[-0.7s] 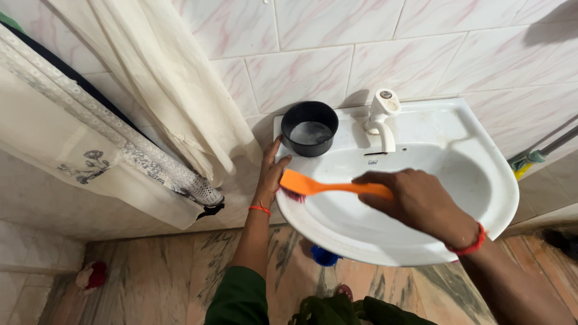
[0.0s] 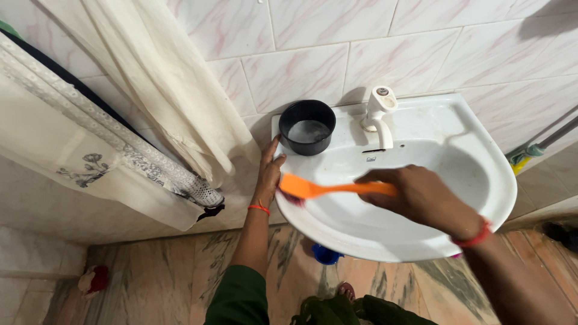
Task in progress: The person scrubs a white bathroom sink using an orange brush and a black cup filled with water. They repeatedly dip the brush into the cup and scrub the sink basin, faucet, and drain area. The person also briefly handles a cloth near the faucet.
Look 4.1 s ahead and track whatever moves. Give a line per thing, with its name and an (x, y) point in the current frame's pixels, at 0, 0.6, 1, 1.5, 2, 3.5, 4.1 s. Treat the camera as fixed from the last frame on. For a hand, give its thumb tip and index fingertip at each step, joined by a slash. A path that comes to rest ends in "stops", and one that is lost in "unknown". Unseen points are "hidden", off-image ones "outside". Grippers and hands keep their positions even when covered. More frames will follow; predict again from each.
orange scrub brush: (334, 188) (347, 199) (344, 193) (402, 202) (365, 203) (404, 193) (422, 186)
left hand: (285, 155)/(280, 134) (284, 155)/(279, 134) (283, 155)/(279, 135) (282, 157)/(280, 138) (304, 175)/(290, 149) (321, 186)/(297, 152) (326, 186)/(298, 153)
right hand: (368, 200)/(363, 181) (369, 206)/(357, 185) (365, 203)/(351, 180) (439, 202)/(437, 195) (401, 204)/(394, 196) (422, 209)/(416, 197) (433, 209)/(433, 192)

